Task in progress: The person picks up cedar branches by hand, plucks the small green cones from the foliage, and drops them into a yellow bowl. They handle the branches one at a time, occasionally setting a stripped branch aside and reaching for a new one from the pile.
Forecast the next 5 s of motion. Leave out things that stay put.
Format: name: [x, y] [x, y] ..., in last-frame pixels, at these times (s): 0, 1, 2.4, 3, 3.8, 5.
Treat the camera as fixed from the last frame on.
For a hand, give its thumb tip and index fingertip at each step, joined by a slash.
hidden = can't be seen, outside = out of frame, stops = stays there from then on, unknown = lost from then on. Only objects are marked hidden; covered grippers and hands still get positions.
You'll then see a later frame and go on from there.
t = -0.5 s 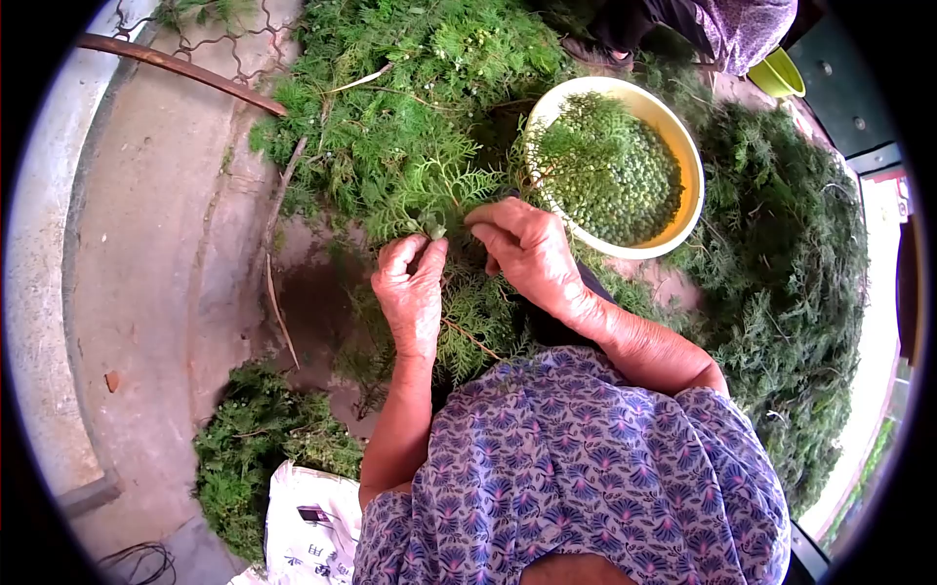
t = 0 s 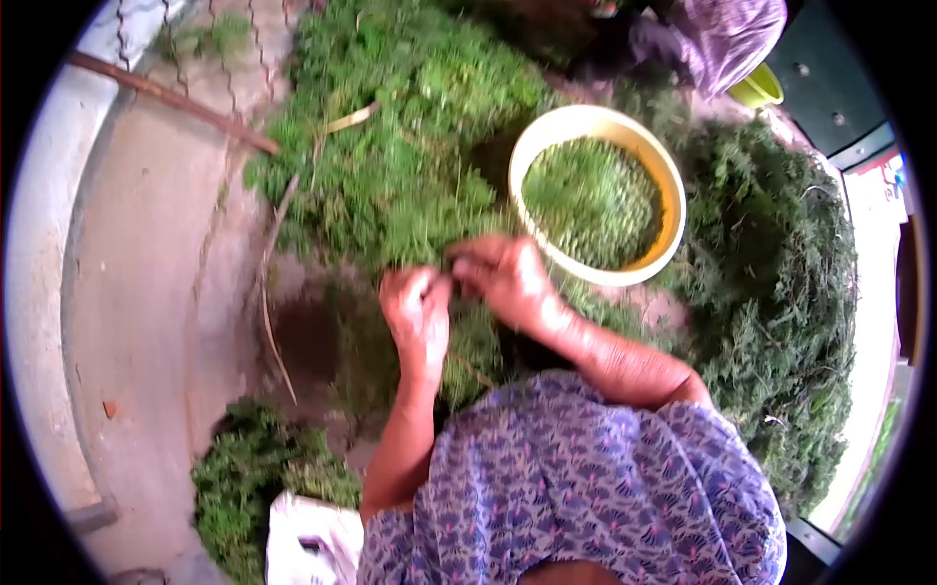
green cedar branch with cones: [461, 304] [460, 305] [476, 318] [454, 298] [452, 317] [452, 305]
left hand: [439, 279]/[433, 276] [452, 289]/[444, 281] [433, 281]/[434, 280] [429, 278]/[429, 276] [436, 292]/[434, 275] [397, 276]/[413, 272]
right hand: [463, 269]/[454, 263] [456, 252]/[446, 264] [463, 287]/[447, 281] [484, 258]/[472, 246] [461, 282]/[451, 253] [472, 232]/[457, 226]

